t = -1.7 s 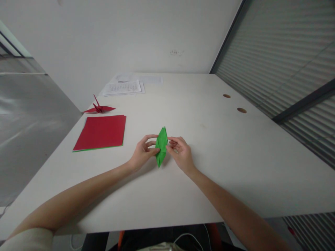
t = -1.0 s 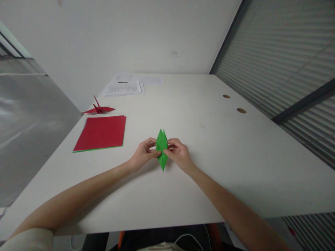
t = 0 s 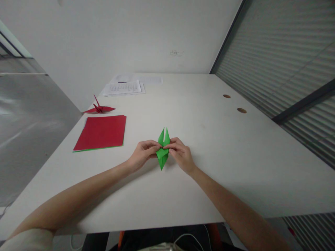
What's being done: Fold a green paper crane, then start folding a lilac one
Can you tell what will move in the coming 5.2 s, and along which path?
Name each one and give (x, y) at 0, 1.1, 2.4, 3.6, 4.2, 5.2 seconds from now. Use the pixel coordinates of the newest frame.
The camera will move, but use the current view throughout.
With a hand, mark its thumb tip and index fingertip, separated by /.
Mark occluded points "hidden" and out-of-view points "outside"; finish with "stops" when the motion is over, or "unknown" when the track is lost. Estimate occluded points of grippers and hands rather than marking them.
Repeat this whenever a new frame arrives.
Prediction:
green paper crane: (163, 150) (163, 148) (163, 150) (163, 151) (156, 160) (154, 171)
left hand: (161, 146)/(161, 148) (163, 150)/(160, 138) (164, 150)/(162, 151) (165, 154)/(158, 154) (164, 152)/(162, 151) (167, 165)/(163, 165)
right hand: (168, 149)/(163, 149) (164, 149)/(167, 139) (162, 150)/(167, 152) (162, 151)/(167, 154) (167, 147)/(164, 143) (166, 157)/(167, 156)

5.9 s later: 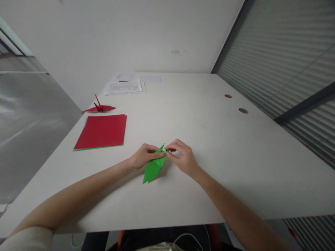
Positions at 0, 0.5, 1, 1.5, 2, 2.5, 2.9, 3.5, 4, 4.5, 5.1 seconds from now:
green paper crane: (156, 165) (156, 163) (154, 163) (154, 162) (154, 163) (154, 164) (153, 165) (152, 167) (152, 164) (153, 163) (163, 155)
left hand: (166, 155)/(165, 157) (166, 152)/(166, 155) (164, 149)/(165, 149) (164, 148)/(163, 149) (164, 149)/(162, 152) (165, 150)/(162, 154) (165, 150)/(162, 156) (166, 153)/(160, 156) (164, 149)/(161, 152) (164, 147)/(162, 150) (163, 147)/(162, 146)
right hand: (167, 151)/(164, 151) (167, 149)/(167, 152) (165, 151)/(162, 150) (163, 151)/(164, 149) (163, 151)/(164, 149) (164, 152)/(165, 152) (164, 152)/(165, 152) (162, 153)/(163, 155) (163, 151)/(164, 154) (160, 155)/(162, 157) (167, 147)/(171, 150)

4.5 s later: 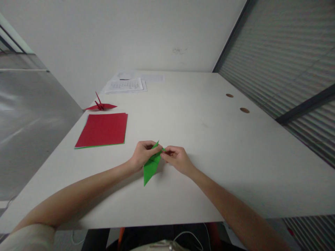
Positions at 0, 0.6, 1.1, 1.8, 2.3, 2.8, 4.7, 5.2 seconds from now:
green paper crane: (153, 162) (163, 154) (167, 145) (165, 148) (167, 146) (169, 150) stops
left hand: (164, 146)/(162, 149) (163, 147)/(162, 145) (157, 140)/(155, 145) (166, 151)/(165, 154) (163, 145)/(157, 149) (167, 156)/(159, 161) (169, 162)/(169, 159) (166, 156)/(166, 157)
right hand: (160, 155)/(162, 156) (167, 147)/(171, 149) (173, 141)/(176, 144) (170, 147)/(167, 152) (172, 144)/(172, 144) (173, 141)/(173, 144) stops

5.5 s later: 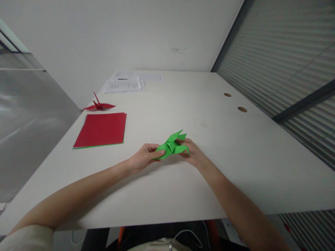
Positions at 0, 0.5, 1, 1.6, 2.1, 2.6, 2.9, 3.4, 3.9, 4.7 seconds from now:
green paper crane: (171, 146) (171, 146) (170, 145) (171, 145) (171, 145) (170, 144) (168, 138) (157, 134) (159, 135) (167, 170)
left hand: (167, 153)/(166, 156) (167, 151)/(166, 156) (166, 151)/(166, 155) (167, 152)/(164, 158) (166, 153)/(164, 157) (164, 150)/(163, 154) (164, 146)/(165, 147) (159, 141)/(161, 141) (160, 143)/(161, 144) (156, 157)/(156, 160)

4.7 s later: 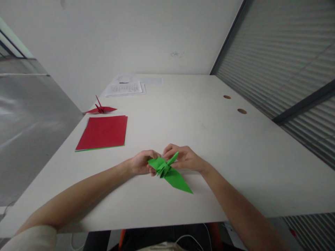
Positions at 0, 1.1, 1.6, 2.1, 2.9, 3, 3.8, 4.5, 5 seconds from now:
green paper crane: (167, 171) (194, 123) (219, 119) stops
left hand: (157, 159)/(156, 162) (170, 161)/(167, 166) (172, 163)/(168, 168) (171, 163)/(168, 168) (116, 148)/(119, 135) (114, 147)/(117, 135) (112, 145)/(114, 140) (114, 145)/(115, 139) (113, 143)/(113, 137)
right hand: (172, 168)/(166, 160) (197, 120)/(200, 121) (222, 117)/(226, 117) (224, 117)/(229, 112) (180, 146)/(178, 146) (179, 145)/(177, 146) (126, 144)/(125, 143) (123, 142)/(122, 142) (126, 142)/(123, 142)

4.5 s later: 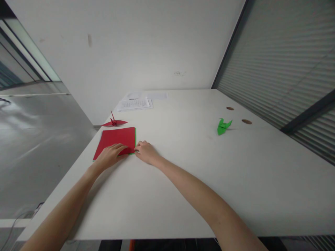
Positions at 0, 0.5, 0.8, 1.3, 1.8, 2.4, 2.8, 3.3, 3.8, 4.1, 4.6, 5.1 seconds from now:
red paper sheet: (117, 142) (116, 141) (117, 141) (118, 140) (118, 140) (117, 137) (118, 138) (121, 142) stops
lilac paper sheet: hidden hidden hidden hidden (131, 147) (126, 143) (125, 142) (166, 147) (178, 155) (178, 157) (182, 153) (183, 155)
left hand: (128, 155)/(128, 149) (126, 153)/(126, 147) (126, 152)/(127, 149) (125, 149)/(124, 150) (126, 151)/(123, 151) (119, 145)/(122, 141) (115, 144)/(113, 132) (134, 160)/(135, 147) (139, 152)/(141, 149) (141, 153)/(142, 149) (181, 176)/(186, 164) (178, 172)/(185, 165)
right hand: (136, 152)/(134, 152) (138, 153)/(135, 152) (139, 153)/(135, 151) (138, 153)/(136, 152) (138, 153)/(137, 153) (132, 151)/(133, 152) (135, 144)/(133, 144) (186, 154)/(185, 155) (199, 168)/(199, 168) (200, 169)/(200, 169) (202, 164)/(199, 164) (206, 164)/(195, 162)

